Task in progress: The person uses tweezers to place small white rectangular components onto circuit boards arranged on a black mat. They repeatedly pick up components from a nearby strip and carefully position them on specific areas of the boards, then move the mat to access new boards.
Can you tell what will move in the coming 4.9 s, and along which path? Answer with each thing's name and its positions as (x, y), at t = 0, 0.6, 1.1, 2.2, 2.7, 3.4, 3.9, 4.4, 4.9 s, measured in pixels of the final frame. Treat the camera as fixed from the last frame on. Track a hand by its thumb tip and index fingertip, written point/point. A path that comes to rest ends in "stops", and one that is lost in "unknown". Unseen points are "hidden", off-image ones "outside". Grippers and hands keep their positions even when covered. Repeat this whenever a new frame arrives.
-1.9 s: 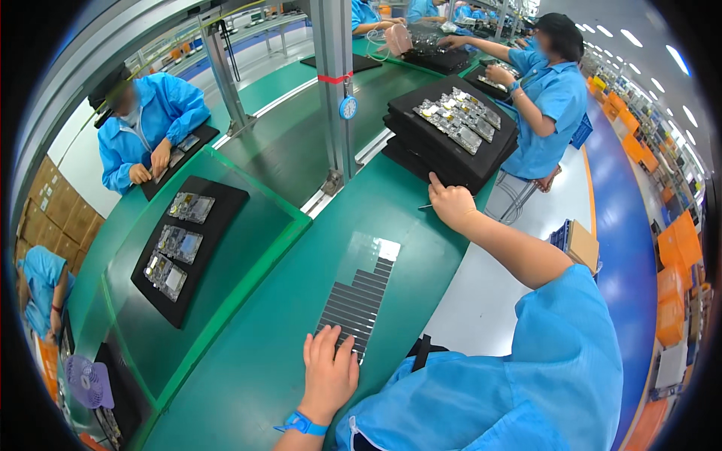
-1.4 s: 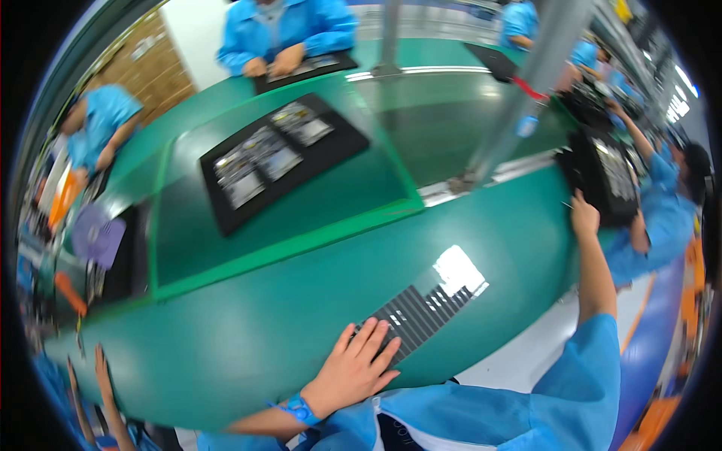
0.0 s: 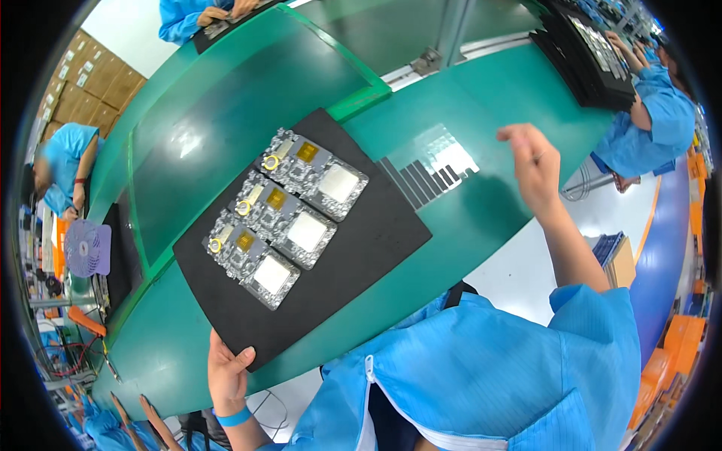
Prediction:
metal tweezers: hidden (485, 139) (487, 140) (353, 145) (355, 150) (357, 155) (361, 179) (426, 119) (495, 144)
left hand: (257, 350)/(229, 312) (465, 213)/(456, 171) (466, 217)/(457, 174) (380, 248)/(349, 214) (379, 248)/(352, 214) (375, 247)/(353, 216) (379, 245)/(352, 214) (387, 250)/(365, 212) (481, 229)/(465, 195)
right hand: (512, 136)/(503, 135) (474, 130)/(477, 138) (476, 133)/(479, 139) (339, 133)/(345, 132) (342, 143)/(349, 138) (342, 160)/(350, 143) (347, 186)/(354, 179) (419, 106)/(421, 101) (486, 134)/(491, 133)

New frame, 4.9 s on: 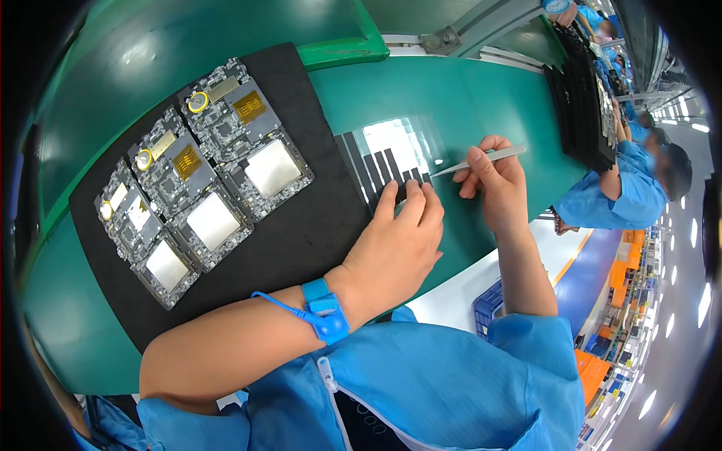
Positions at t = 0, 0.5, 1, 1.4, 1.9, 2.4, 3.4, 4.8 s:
metal tweezers: (479, 161) (469, 140) (256, 171) (254, 178) (258, 179) (257, 191) (389, 144) (430, 154)
small black adhesive pad: (426, 177) (399, 155) (205, 220) (201, 221) (204, 220) hidden hidden hidden
left hand: (433, 250)/(428, 206) (419, 278)/(418, 219) (281, 290)/(239, 243) (281, 285)/(242, 243) (282, 285)/(244, 242) (272, 287)/(240, 242) (290, 309)/(278, 261) (354, 322)/(357, 269)
right hand: (476, 147)/(478, 147) (481, 122)/(477, 115) (239, 159)/(263, 146) (241, 169)/(262, 152) (242, 169)/(265, 156) (237, 191)/(256, 167) (393, 120)/(407, 110) (445, 128)/(444, 131)

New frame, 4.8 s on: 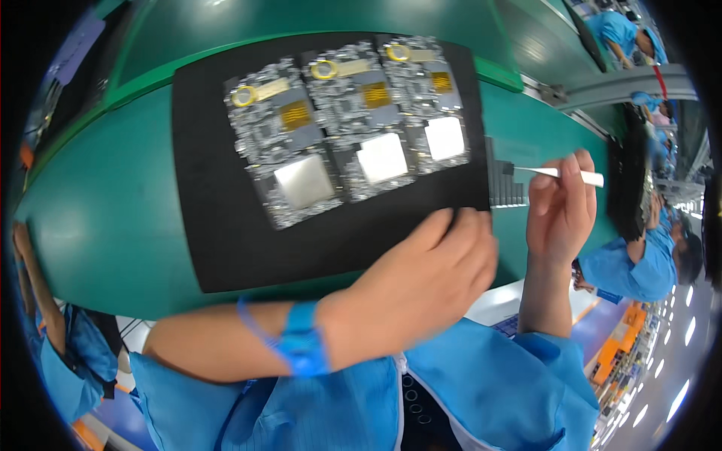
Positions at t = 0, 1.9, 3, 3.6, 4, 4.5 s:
metal tweezers: (558, 174) (365, 155) (375, 162) (557, 185) (590, 193) (609, 199)
black foam mat with three circuit boards: (338, 158) (338, 158) (338, 158) (345, 153) (432, 179) (548, 182)
small black adhesive pad: (508, 168) (296, 173) hidden hidden hidden hidden
left hand: (455, 289)/(485, 240) (337, 255)/(320, 207) (339, 249)/(320, 205) (180, 203)/(175, 176) (304, 163)/(292, 184) (529, 148)/(531, 127)
right hand: (573, 161)/(571, 162) (352, 145)/(379, 136) (362, 153)/(390, 145) (521, 140)/(505, 137) (546, 173)/(538, 161) (601, 198)/(604, 200)

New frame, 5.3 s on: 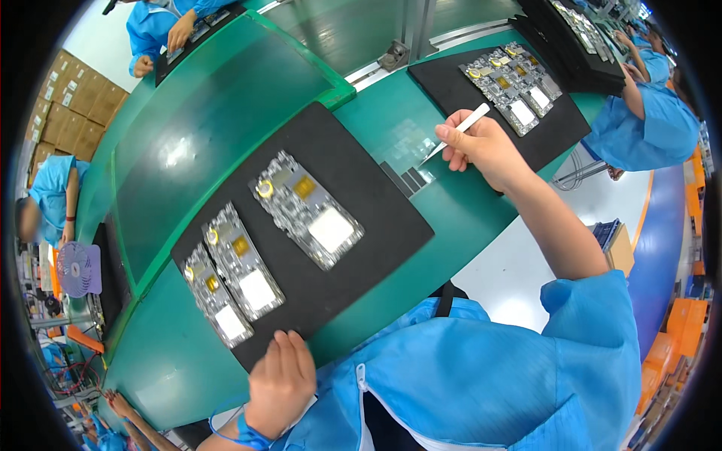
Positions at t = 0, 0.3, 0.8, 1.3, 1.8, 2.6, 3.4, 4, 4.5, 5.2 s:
metal tweezers: (456, 133) (453, 135) (455, 145) (461, 130) (457, 132) (366, 201) (366, 224) (372, 244) (370, 258) (398, 205)
small black adhesive pad: hidden hidden hidden hidden (408, 155) (329, 243) (323, 244) (318, 245) (318, 245) hidden
left hand: (288, 351)/(286, 332) (408, 292)/(401, 245) (449, 240)/(426, 192) (449, 254)/(427, 201) (451, 242)/(420, 188) (392, 304)/(354, 267) (389, 305)/(354, 267) (389, 313)/(353, 270) (387, 305)/(352, 270) (370, 289)/(346, 264)
right hand: (437, 126)/(444, 136) (434, 131)/(443, 139) (447, 132)/(450, 138) (451, 116)/(457, 124) (451, 120)/(453, 123) (351, 190)/(369, 184) (351, 224)/(368, 216) (350, 247)/(365, 247) (348, 255)/(358, 259) (385, 194)/(400, 184)

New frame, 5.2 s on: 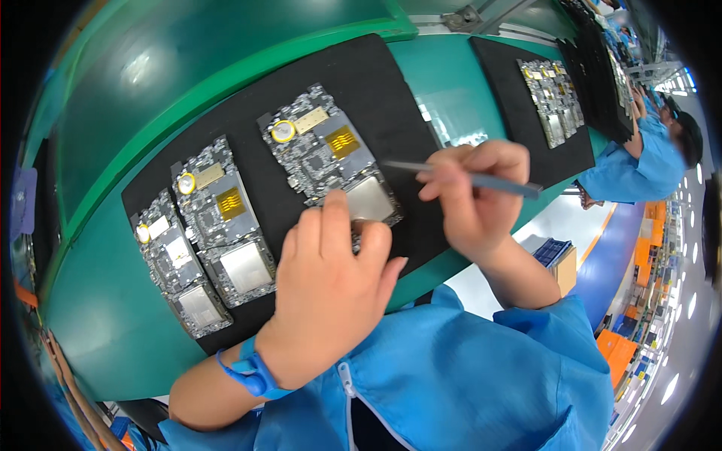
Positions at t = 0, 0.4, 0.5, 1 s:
metal tweezers: (463, 178) (513, 132) (505, 132) (533, 143)
small black adhesive pad: hidden hidden (456, 149) (469, 142)
left hand: (385, 267)/(369, 232) (472, 235)/(466, 179) (474, 224)/(465, 167) (472, 265)/(469, 202)
right hand: (448, 160)/(474, 156) (511, 117)/(513, 124) (501, 118)/(504, 124) (542, 126)/(542, 134)

